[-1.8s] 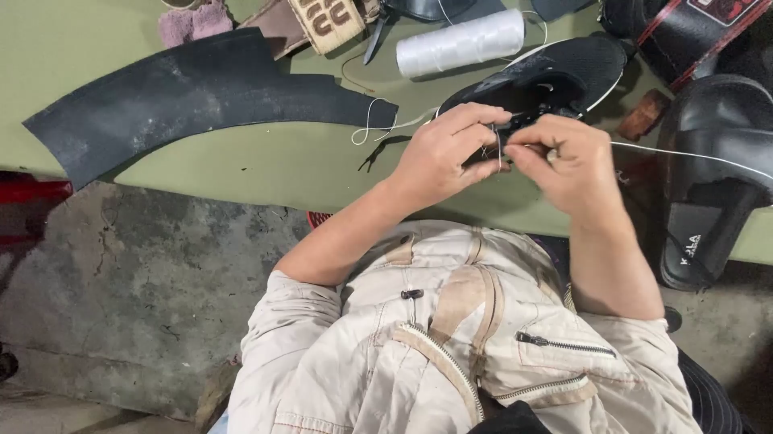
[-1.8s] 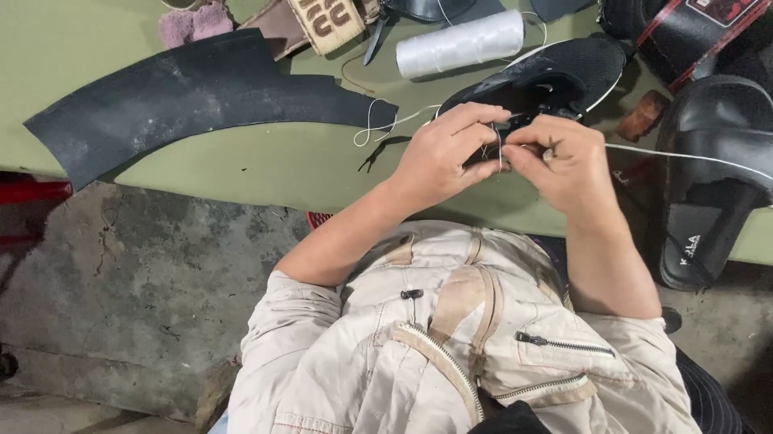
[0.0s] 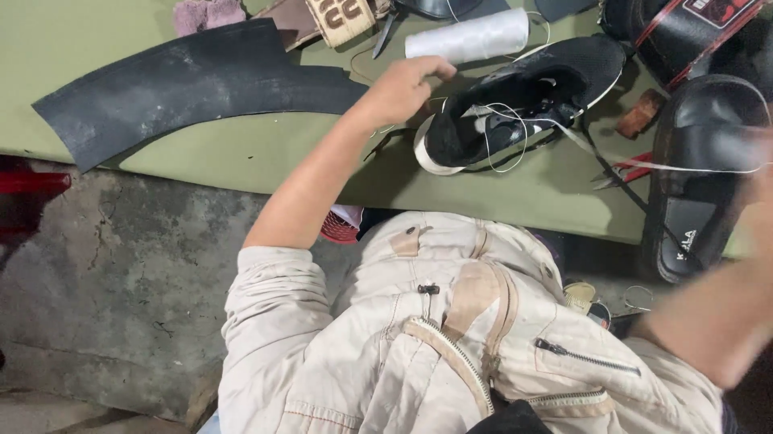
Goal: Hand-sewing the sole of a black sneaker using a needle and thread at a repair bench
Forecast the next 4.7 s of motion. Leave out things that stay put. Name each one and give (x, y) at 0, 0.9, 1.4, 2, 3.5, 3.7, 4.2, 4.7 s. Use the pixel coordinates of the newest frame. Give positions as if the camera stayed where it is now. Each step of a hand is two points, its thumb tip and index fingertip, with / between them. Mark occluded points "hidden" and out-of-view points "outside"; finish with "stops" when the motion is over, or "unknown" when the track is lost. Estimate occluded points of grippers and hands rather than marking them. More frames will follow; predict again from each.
black sneaker with white sole: (519, 106) (519, 106) (523, 119) (516, 135) (504, 127) (513, 113) (516, 126) (511, 127)
wooden-handled sewing awl: hidden (541, 186) (591, 189) (571, 210) hidden (566, 196) (514, 190) hidden
white sewing thread: (522, 123) (463, 96) (443, 104) (426, 103) (379, 96) stops
left hand: (425, 86)/(452, 79) (388, 38)/(377, 49) outside/(210, 33) (337, 62)/(319, 49) (448, 120)/(423, 117) (459, 188)/(432, 129) (456, 190)/(434, 135) (435, 156)/(433, 136)

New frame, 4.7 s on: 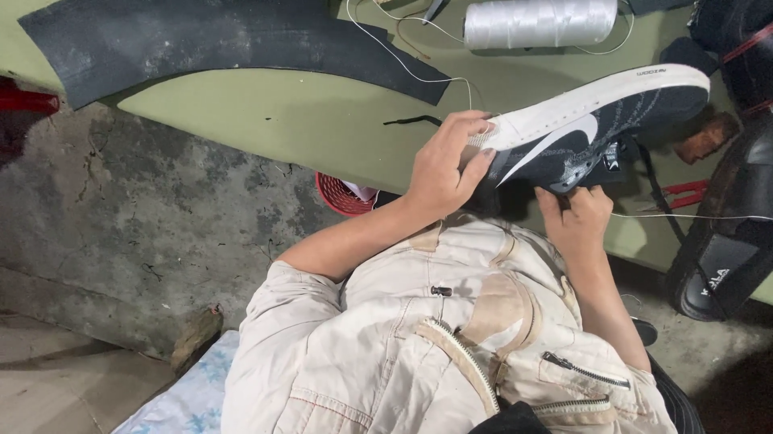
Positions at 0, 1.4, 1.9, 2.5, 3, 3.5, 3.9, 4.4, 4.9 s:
black sneaker with white sole: (580, 133) (574, 163) (580, 132) (578, 149) (569, 144) (570, 127) (570, 143) (571, 138) (575, 134)
left hand: (489, 153)/(490, 129) (481, 160)/(498, 142) (474, 153)/(489, 133) (478, 158)/(490, 136) (476, 154)/(488, 130) (496, 164)/(504, 111) (504, 176)/(513, 116) (500, 162)/(513, 108) (503, 167)/(511, 114)
right hand: (546, 188)/(566, 210) (536, 192)/(540, 194) (515, 195)/(525, 191) (526, 192)/(543, 197) (515, 199)/(523, 224) (532, 194)/(557, 196) (538, 185)/(559, 220) (519, 188)/(518, 196) (540, 182)/(534, 226)

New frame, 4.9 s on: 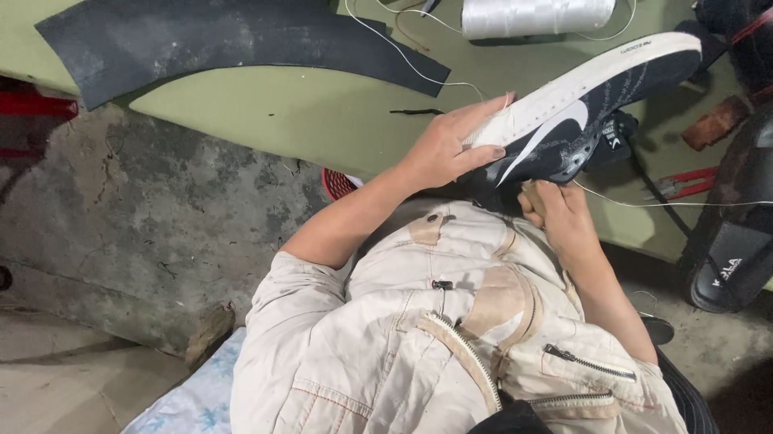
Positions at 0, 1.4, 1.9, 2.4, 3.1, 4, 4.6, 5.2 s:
black sneaker with white sole: (576, 118) (565, 83) (546, 99) (545, 93) (542, 94) (545, 100) (547, 106) (538, 107)
wooden-handled sewing awl: (530, 195) (539, 140) (527, 139) (524, 145) (542, 94) (526, 151) (479, 169) (502, 173)
left hand: (502, 153)/(509, 99) (461, 103)/(465, 88) (467, 128)/(451, 114) (440, 112)/(448, 109) (441, 106)/(449, 109) (464, 111)/(454, 108) (475, 107)/(459, 109) (462, 113)/(445, 108)
right hand: (541, 168)/(536, 213) (540, 145)/(540, 126) (535, 139)/(536, 130) (516, 149)/(521, 123) (561, 78)/(571, 58) (551, 171)/(536, 150) (453, 212)/(461, 195) (492, 208)/(510, 179)

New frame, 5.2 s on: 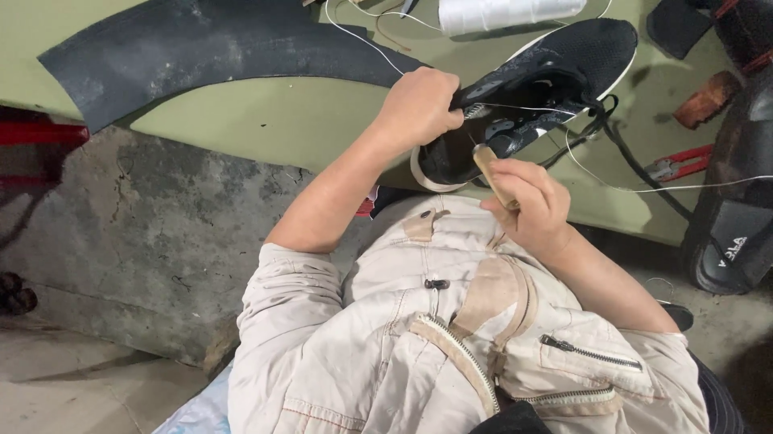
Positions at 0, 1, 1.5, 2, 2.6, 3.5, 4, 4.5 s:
black sneaker with white sole: (527, 101) (531, 99) (524, 99) (531, 115) (527, 121) (524, 110) (528, 114) (526, 105)
wooden-handled sewing awl: (490, 170) (496, 182) (507, 169) (508, 169) (526, 120) (523, 156) (487, 191) (480, 186)
left hand: (452, 112)/(433, 109) (458, 112)/(437, 114) (441, 135)/(429, 127) (427, 127)/(428, 120) (427, 119)/(435, 121) (449, 113)/(437, 118) (467, 116)/(484, 129) (448, 119)/(452, 125)
right hand: (482, 206)/(499, 175) (493, 188)/(486, 190) (496, 175)/(499, 162) (509, 162)/(504, 161) (527, 114)/(533, 110) (512, 167)/(526, 147) (472, 207)/(484, 194) (472, 202)/(480, 202)

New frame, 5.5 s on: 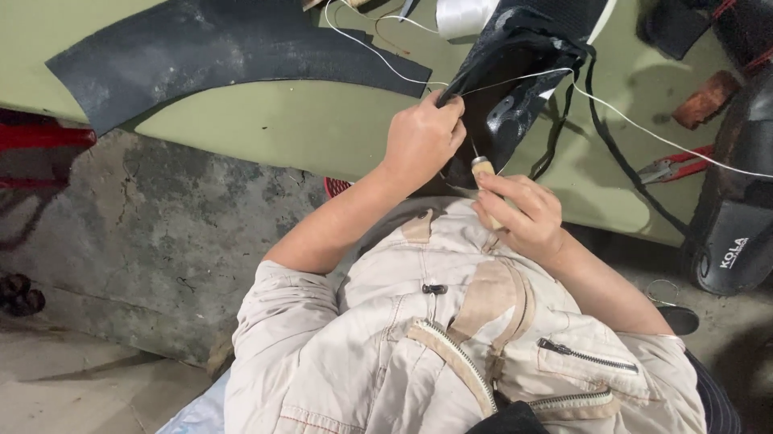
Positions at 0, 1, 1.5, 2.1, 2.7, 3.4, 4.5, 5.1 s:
black sneaker with white sole: (522, 75) (558, 98) (546, 118) (545, 109) (535, 100) (546, 102) (570, 136) (567, 145)
wooden-handled sewing awl: (486, 181) (570, 116) (618, 79) (642, 209) (550, 158) (525, 182) (543, 202) (529, 205)
left hand: (452, 117)/(453, 108) (491, 174)/(470, 100) (473, 126)/(466, 92) (439, 93)/(447, 97) (442, 104)/(431, 106) (467, 149)/(458, 128) (508, 179)/(501, 120) (500, 182)/(489, 125)
right hand: (482, 206)/(478, 205) (491, 121)/(515, 106) (553, 75)/(536, 93) (638, 241)/(618, 170) (544, 156)/(543, 142) (519, 190)/(528, 160) (532, 196)/(541, 184) (513, 194)/(525, 195)

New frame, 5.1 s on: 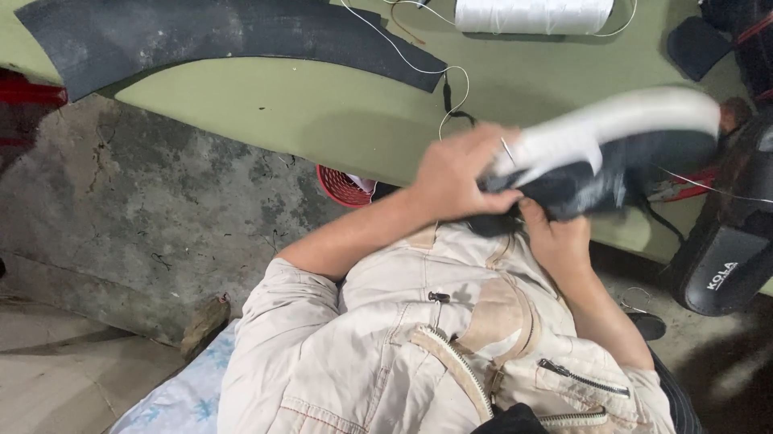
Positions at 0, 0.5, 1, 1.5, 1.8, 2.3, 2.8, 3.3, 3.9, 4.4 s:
black sneaker with white sole: (586, 157) (574, 170) stops
wooden-handled sewing awl: (536, 212) (524, 214) (520, 219) stops
white sewing thread: (459, 104) (469, 98) (503, 141) (498, 139) (515, 147) (503, 141) (511, 151) (498, 154) (501, 149) (507, 148)
left hand: (515, 189)/(511, 128) (494, 134)/(516, 129) (512, 122)/(489, 124) (502, 122)/(480, 127) (529, 133)/(500, 132) (505, 126)/(485, 127) (515, 143)/(494, 139) (489, 145)/(488, 147) (500, 144)/(489, 147) (501, 137)/(489, 140)
right hand: (523, 200)/(534, 202) (529, 199)/(527, 227) (528, 208)/(519, 221) (527, 207)/(519, 223) (530, 207)/(520, 220) (529, 204)/(520, 219) (526, 204)/(520, 219) (528, 200)/(517, 219) (517, 204)/(509, 206) (521, 200)/(509, 219)

